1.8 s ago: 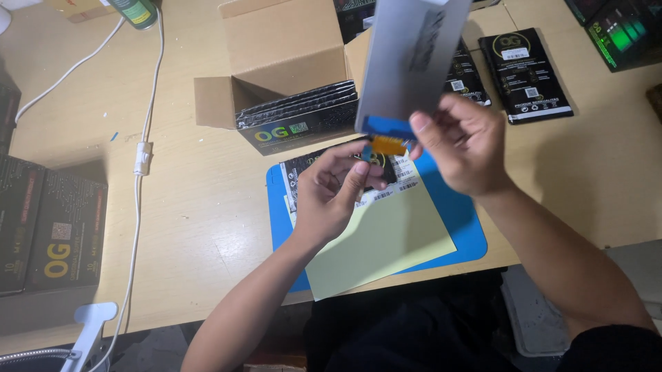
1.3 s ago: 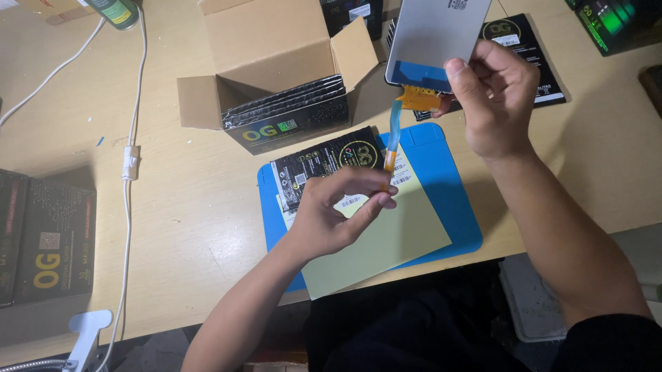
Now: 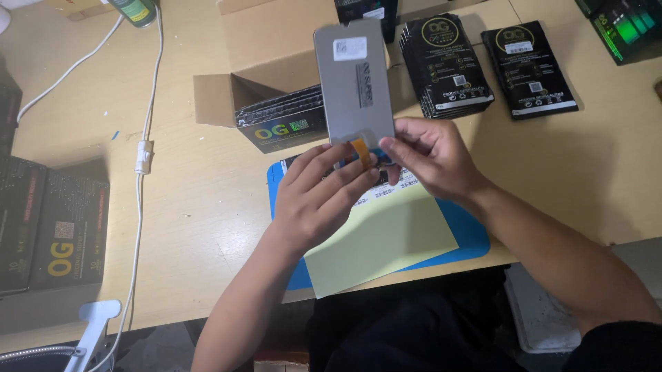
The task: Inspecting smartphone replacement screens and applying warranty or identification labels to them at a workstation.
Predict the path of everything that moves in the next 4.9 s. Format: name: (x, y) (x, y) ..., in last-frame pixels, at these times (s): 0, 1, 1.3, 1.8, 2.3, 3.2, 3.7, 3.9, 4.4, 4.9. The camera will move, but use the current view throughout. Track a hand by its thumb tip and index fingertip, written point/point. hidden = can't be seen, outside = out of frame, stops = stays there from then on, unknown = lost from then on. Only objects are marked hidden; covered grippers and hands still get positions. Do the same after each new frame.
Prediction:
smartphone replacement screen with orange flex cable: (355, 91) (368, 118) (344, 113) (343, 103) (363, 109) (324, 130) (322, 128) (338, 142) (359, 164) (337, 174)
clear printed protective film: hidden hidden hidden (343, 103) (355, 148) (338, 185) (327, 130) (343, 143) (358, 138) (330, 164)
left hand: (373, 177)/(382, 172) (368, 169)/(378, 172) (294, 140)/(304, 129) (313, 127)/(310, 115) (341, 156)/(340, 141) (296, 179)/(297, 153) (302, 162)/(305, 138) (312, 161)/(319, 150) (310, 149)/(325, 155) (276, 148)/(303, 156)
right hand: (385, 142)/(375, 150) (376, 171)/(385, 176) (384, 141)/(406, 92) (417, 93)/(423, 85) (371, 188)/(375, 194) (418, 164)/(422, 159) (406, 128)/(408, 131) (406, 138)/(414, 140) (427, 110)/(430, 122) (401, 153)/(401, 157)

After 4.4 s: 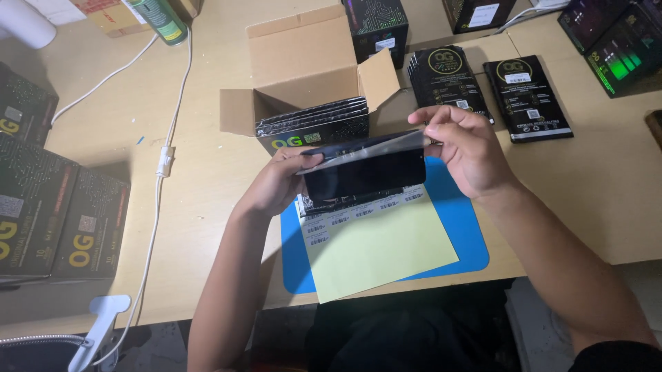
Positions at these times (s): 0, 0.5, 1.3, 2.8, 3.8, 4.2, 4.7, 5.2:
smartphone replacement screen with orange flex cable: (364, 174) (344, 181) (360, 173) (359, 119) (382, 118) (383, 136) (398, 127) (371, 171)
clear printed protective film: (364, 150) (338, 172) (359, 150) (359, 119) (382, 118) (383, 136) (398, 127) (371, 171)
left hand: (320, 158)/(333, 164) (289, 154)/(313, 163) (306, 162)/(321, 167) (311, 132)/(337, 121) (324, 142)/(346, 128) (326, 146)/(353, 141) (361, 169)/(374, 143) (364, 166)/(377, 174)
right hand: (429, 127)/(431, 138) (403, 163)/(403, 168) (424, 130)/(420, 134) (413, 136)/(407, 118) (463, 89)/(435, 61) (445, 112)/(437, 104) (414, 113)/(412, 109) (382, 158)/(382, 157)

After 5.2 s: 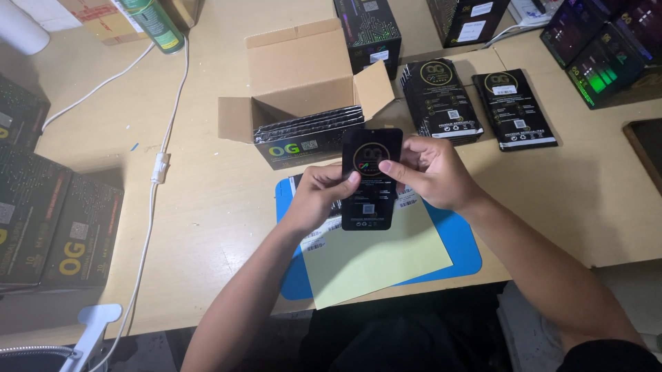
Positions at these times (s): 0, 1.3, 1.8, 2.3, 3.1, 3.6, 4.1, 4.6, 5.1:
smartphone replacement screen with orange flex cable: (370, 179) (364, 195) (368, 192) (372, 204) (350, 177) (345, 169) (360, 176) (355, 178) (358, 190)
clear printed protective film: (370, 179) (364, 195) (368, 192) (372, 204) (350, 177) (345, 169) (360, 176) (355, 178) (358, 190)
left hand: (364, 175)/(376, 182) (353, 167)/(360, 184) (365, 168)/(367, 184) (373, 181)/(375, 192) (333, 156)/(343, 157) (326, 155)/(336, 155) (344, 163)/(354, 166) (340, 160)/(350, 163) (347, 164)/(358, 173)
right hand: (381, 166)/(381, 166) (375, 178)/(364, 173) (376, 180)/(373, 171) (399, 149)/(384, 171) (385, 179)/(365, 182) (374, 188)/(358, 182) (364, 186)/(357, 180) (416, 139)/(373, 173) (414, 143)/(373, 166)

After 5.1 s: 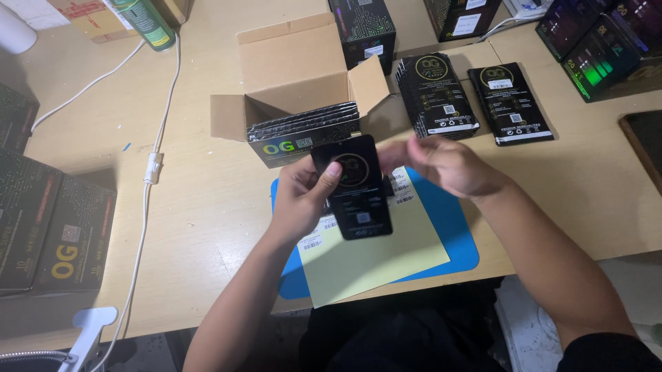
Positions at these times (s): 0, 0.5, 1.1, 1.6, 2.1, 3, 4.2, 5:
smartphone replacement screen with orange flex cable: (353, 187) (377, 204) (368, 163) (367, 181) (370, 178) (382, 259) (372, 165) (369, 144)
left hand: (341, 162)/(353, 170) (372, 170)/(399, 181) (364, 176)/(372, 151) (361, 176)/(377, 180) (371, 178)/(392, 179) (376, 236)/(398, 215) (381, 202)/(357, 143) (350, 178)/(350, 140)
right hand: (408, 138)/(367, 162) (394, 174)/(396, 160) (381, 173)/(380, 168) (365, 219)/(366, 139) (370, 185)/(372, 132) (372, 237)/(375, 191) (375, 172)/(359, 143) (389, 162)/(407, 100)

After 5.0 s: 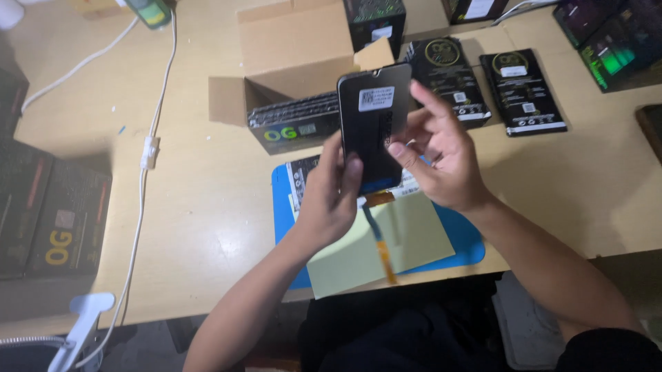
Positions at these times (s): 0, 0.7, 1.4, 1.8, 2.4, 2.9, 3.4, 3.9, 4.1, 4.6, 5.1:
smartphone replacement screen with orange flex cable: (374, 129) (303, 114) (316, 118) (318, 117) (325, 111) (355, 128) (373, 137) (381, 146) (392, 152) (405, 140) (434, 79)
black OG screen pouch: (321, 176) (321, 176) (321, 176) (321, 176) (321, 176) (321, 176) (321, 176) (321, 176) (321, 176) (321, 176) (349, 160)
small white barcode label: hidden hidden hidden hidden hidden (385, 176) (377, 131) (381, 137) (391, 140) (405, 128) (453, 60)
left hand: (354, 165)/(355, 125) (277, 136)/(288, 105) (289, 138)/(300, 110) (292, 142)/(303, 113) (300, 145)/(307, 116) (329, 155)/(338, 132) (356, 166)/(365, 140) (362, 170)/(375, 145) (369, 177)/(381, 154) (357, 164)/(375, 153) (374, 181)/(356, 122)
right hand: (395, 149)/(417, 83) (333, 244)/(341, 241) (326, 243)/(330, 230) (318, 252)/(327, 238) (319, 237)/(327, 235) (390, 171)/(397, 174) (388, 125)/(391, 124) (402, 127)/(406, 124) (384, 135)/(408, 125) (422, 119)/(404, 99) (463, 68)/(492, 30)

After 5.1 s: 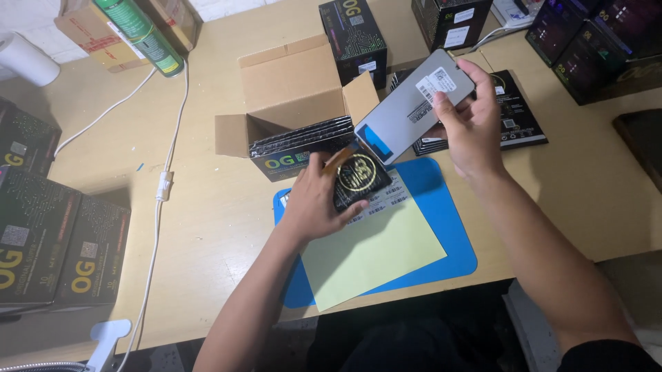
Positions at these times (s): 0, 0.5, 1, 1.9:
black OG screen pouch: (341, 184) (331, 170) (334, 166) (311, 131)
small white barcode label: (428, 91) (420, 102) hidden hidden
left hand: (368, 201)/(348, 150) (365, 193)/(321, 136) (319, 164)/(320, 137) (303, 133)/(305, 122)
right hand: (437, 97)/(460, 63) (418, 116)/(445, 82) (378, 169)/(377, 148) (340, 118)/(336, 119)

